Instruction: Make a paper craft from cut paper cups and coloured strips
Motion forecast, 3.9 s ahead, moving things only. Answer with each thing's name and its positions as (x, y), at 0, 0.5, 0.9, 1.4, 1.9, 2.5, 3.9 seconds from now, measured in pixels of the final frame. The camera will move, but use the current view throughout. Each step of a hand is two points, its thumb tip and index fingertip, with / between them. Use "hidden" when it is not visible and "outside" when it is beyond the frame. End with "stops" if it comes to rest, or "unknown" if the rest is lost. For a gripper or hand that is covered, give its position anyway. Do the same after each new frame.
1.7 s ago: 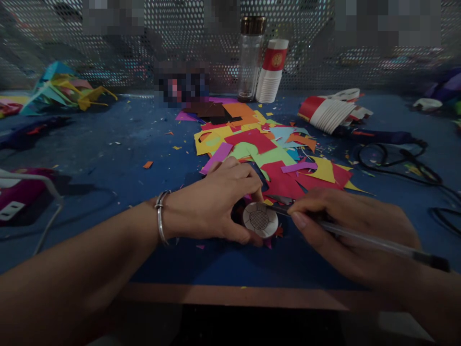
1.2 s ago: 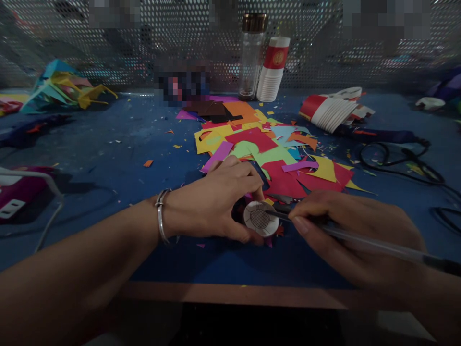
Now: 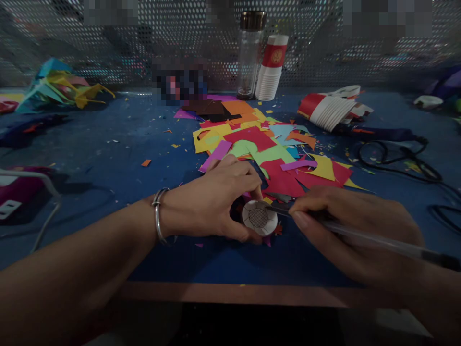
clear pen with black ends: (362, 236) (362, 241) (359, 235) (374, 234) (377, 230) (363, 224) (344, 224)
left hand: (259, 245)/(258, 207) (262, 247)/(259, 207) (258, 245)/(258, 207) (259, 242)/(263, 209) (262, 241)/(253, 192) (248, 236)/(262, 199) (249, 236)/(259, 205)
right hand: (301, 214)/(293, 224) (302, 217)/(290, 225) (299, 212)/(290, 220) (312, 212)/(300, 219) (309, 205)/(300, 213) (300, 205)/(290, 214) (289, 209)/(281, 214)

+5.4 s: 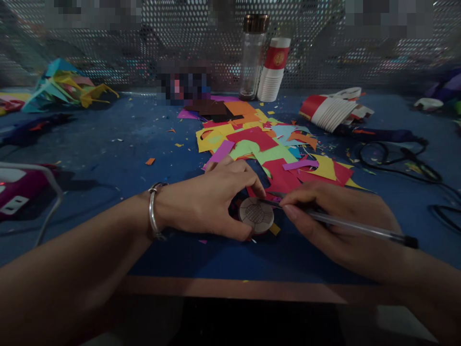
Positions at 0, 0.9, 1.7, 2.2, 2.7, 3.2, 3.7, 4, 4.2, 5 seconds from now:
clear pen with black ends: (339, 222) (337, 223) (335, 224) (338, 226) (333, 223) (336, 227) (331, 224) (328, 222) (334, 226) (327, 224)

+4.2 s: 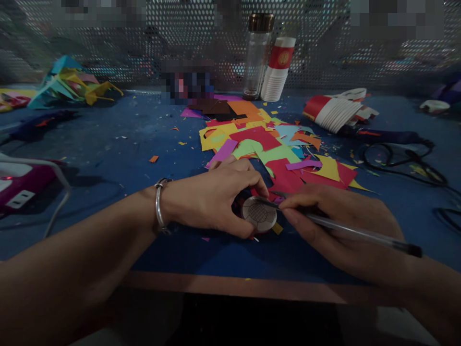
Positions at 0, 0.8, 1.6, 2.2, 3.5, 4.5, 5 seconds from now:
clear pen with black ends: (339, 226) (332, 223) (350, 228) (350, 228) (346, 228) stops

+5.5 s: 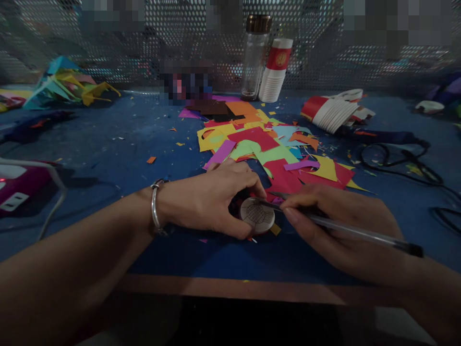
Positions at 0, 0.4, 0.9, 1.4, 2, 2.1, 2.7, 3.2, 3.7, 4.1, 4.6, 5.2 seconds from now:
clear pen with black ends: (339, 226) (340, 227) (335, 225) (331, 223) (357, 225) (367, 226) (407, 211) (332, 187) (323, 176) (332, 176) (338, 189) (337, 192)
paper cup turtle craft with drawn shell: (257, 215) (257, 215) (257, 215) (257, 215) (257, 214) (258, 213) (257, 210) (256, 210) (252, 202) (253, 203) stops
left hand: (248, 233)/(261, 204) (247, 232)/(260, 204) (249, 234)/(261, 206) (249, 234)/(260, 204) (264, 241)/(266, 189) (265, 236)/(267, 188) (244, 217)/(277, 181) (254, 231)/(267, 187) (253, 220)/(271, 185) (254, 219)/(273, 179) (254, 221)/(273, 179) (256, 223)/(271, 185)
right hand: (289, 207)/(284, 218) (290, 208)/(284, 219) (286, 209)/(280, 217) (285, 206)/(279, 215) (303, 208)/(289, 212) (310, 209)/(294, 211) (323, 199)/(310, 205) (281, 192)/(280, 202) (282, 187)/(282, 190) (287, 186)/(285, 192) (286, 192)/(282, 201) (286, 195)/(282, 203)

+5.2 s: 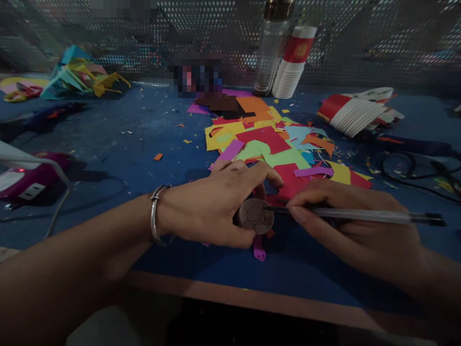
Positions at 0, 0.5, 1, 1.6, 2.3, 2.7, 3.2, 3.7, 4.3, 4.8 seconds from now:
clear pen with black ends: (354, 214) (356, 219) (358, 224) (358, 234) (357, 257) (356, 263) (351, 256) (348, 259) stops
left hand: (260, 234)/(279, 195) (260, 233)/(277, 199) (258, 233)/(278, 201) (256, 232)/(276, 202) (251, 236)/(274, 203) (254, 238)/(275, 201) (255, 236)/(275, 202) stops
right hand: (294, 209)/(290, 216) (293, 208)/(289, 215) (295, 211)/(291, 221) (295, 211)/(289, 221) (292, 217)/(284, 225) (294, 223)/(286, 233) (293, 221)/(283, 230) (292, 223)/(284, 235) (290, 221)/(281, 231) (290, 224)/(279, 233)

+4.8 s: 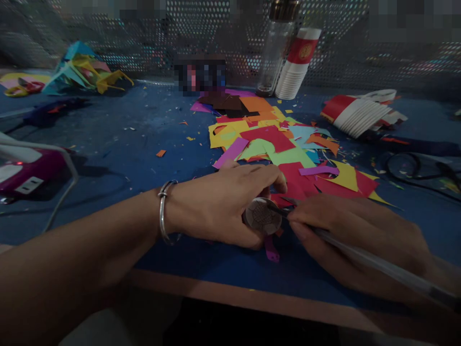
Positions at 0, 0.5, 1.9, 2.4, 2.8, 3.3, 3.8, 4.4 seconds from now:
clear pen with black ends: (366, 258) (363, 259) (359, 254) (360, 258) (360, 260) (353, 253) (360, 264) (356, 259)

